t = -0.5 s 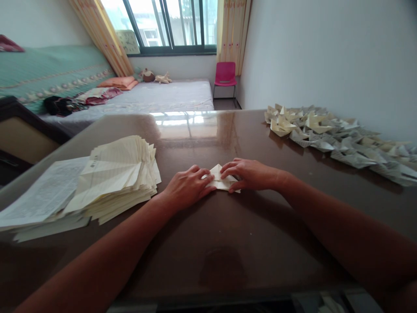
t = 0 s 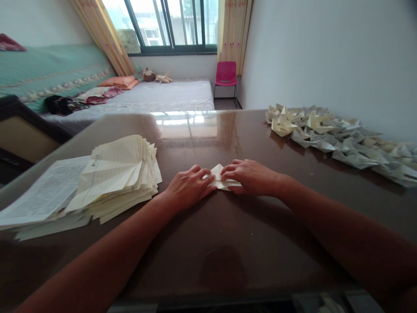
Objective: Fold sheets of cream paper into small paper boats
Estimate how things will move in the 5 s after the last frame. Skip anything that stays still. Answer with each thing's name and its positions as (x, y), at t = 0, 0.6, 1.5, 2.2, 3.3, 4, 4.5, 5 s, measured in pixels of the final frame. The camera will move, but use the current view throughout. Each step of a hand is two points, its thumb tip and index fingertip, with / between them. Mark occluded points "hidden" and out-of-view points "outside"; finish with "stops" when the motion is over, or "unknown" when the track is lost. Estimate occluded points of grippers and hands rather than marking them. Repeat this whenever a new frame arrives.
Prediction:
left hand: (216, 187)/(215, 178) (220, 185)/(218, 180) (214, 182)/(215, 181) (214, 183)/(213, 183) (213, 175)/(216, 169) (217, 185)/(221, 178) (214, 185)/(223, 175) (214, 183)/(220, 175)
right hand: (231, 188)/(224, 184) (226, 178)/(228, 180) (226, 179)/(224, 174) (224, 178)/(224, 182) (225, 172)/(229, 171) (225, 171)/(229, 171) (225, 171)/(229, 171) (227, 173)/(226, 173)

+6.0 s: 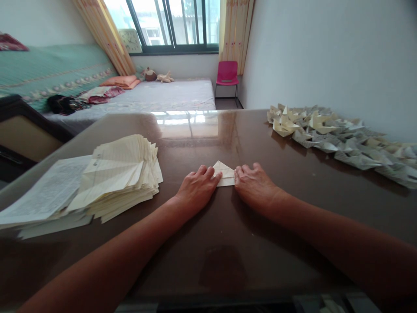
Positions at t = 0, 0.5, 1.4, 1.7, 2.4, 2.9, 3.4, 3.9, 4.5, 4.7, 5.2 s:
folded cream paper: (221, 176) (220, 175) (221, 176) (221, 176) (220, 174) (240, 154) (222, 175) stops
left hand: (213, 184)/(221, 175) (214, 184)/(222, 176) (210, 184)/(214, 179) (210, 183)/(214, 179) (209, 178)/(210, 180) (225, 184)/(228, 167) (218, 179)/(222, 171) (209, 177)/(212, 165) (211, 180)/(215, 171) (213, 189)/(217, 180) (200, 173)/(205, 176)
right hand: (241, 181)/(240, 183) (231, 187)/(228, 184) (241, 182)/(241, 185) (240, 177)/(240, 181) (226, 169)/(227, 161) (245, 154)/(237, 144) (227, 169)/(215, 161) (226, 174)/(218, 173) stops

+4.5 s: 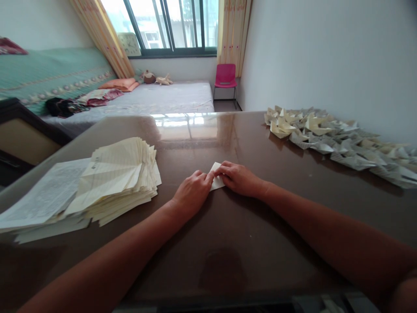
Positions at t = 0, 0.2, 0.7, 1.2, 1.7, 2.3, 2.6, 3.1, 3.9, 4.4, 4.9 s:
left hand: (209, 182)/(214, 173) (212, 191)/(215, 181) (199, 176)/(203, 178) (202, 188)/(209, 185) (208, 186)/(205, 186) (223, 192)/(226, 181) (224, 191)/(230, 181) (227, 192)/(228, 176) (227, 190)/(224, 172) (218, 182)/(221, 171) (228, 191)/(227, 178)
right hand: (223, 177)/(216, 177) (224, 174)/(217, 175) (224, 176)/(216, 178) (223, 177)/(215, 178) (234, 159)/(235, 162) (234, 167)/(233, 169) (235, 175)/(235, 174) (234, 174)/(233, 175) (230, 172)/(234, 176) (231, 165)/(236, 173) (231, 175)/(232, 176)

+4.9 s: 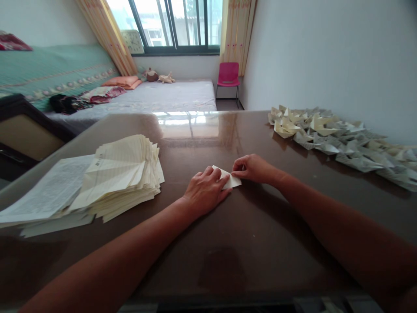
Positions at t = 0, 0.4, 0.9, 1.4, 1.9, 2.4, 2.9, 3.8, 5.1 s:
left hand: (231, 190)/(230, 177) (231, 188)/(231, 175) (231, 188)/(231, 172) (230, 193)/(230, 179) (208, 201)/(196, 180) (208, 196)/(202, 188) (203, 190)/(204, 194) (207, 180)/(205, 180) (216, 187)/(227, 178)
right hand: (234, 174)/(235, 176) (233, 174)/(237, 175) (239, 183)/(237, 184) (236, 186)/(238, 183) (239, 183)/(239, 184) (239, 184)/(240, 183) (238, 177)/(238, 179) (232, 172)/(236, 175) (233, 171)/(238, 172)

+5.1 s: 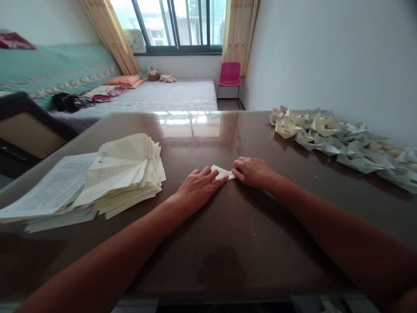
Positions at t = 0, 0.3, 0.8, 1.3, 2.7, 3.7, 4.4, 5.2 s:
left hand: (217, 186)/(228, 177) (217, 186)/(228, 177) (214, 191)/(219, 182) (207, 194)/(204, 195) (200, 181)/(201, 183) (202, 181)/(203, 182) stops
right hand: (233, 170)/(239, 171) (233, 179)/(232, 180) (237, 183)/(234, 182) (242, 182)/(240, 184) (233, 176)/(233, 176) stops

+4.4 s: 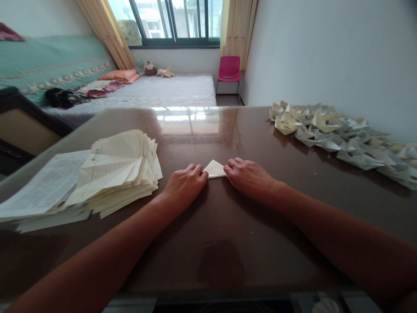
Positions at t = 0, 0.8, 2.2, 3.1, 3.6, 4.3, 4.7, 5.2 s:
left hand: (200, 179)/(201, 181) (201, 179)/(202, 181) (201, 179)/(203, 180) (201, 180)/(203, 181) (201, 179)/(203, 180) (202, 179)/(201, 181) (205, 177)/(204, 178) (207, 172)/(204, 165)
right hand: (230, 174)/(229, 174) (230, 174)/(228, 174) (229, 175)/(228, 175) (230, 175)/(228, 175) (230, 175)/(228, 175) (237, 172)/(238, 175) (217, 180)/(222, 174) (224, 172)/(226, 174)

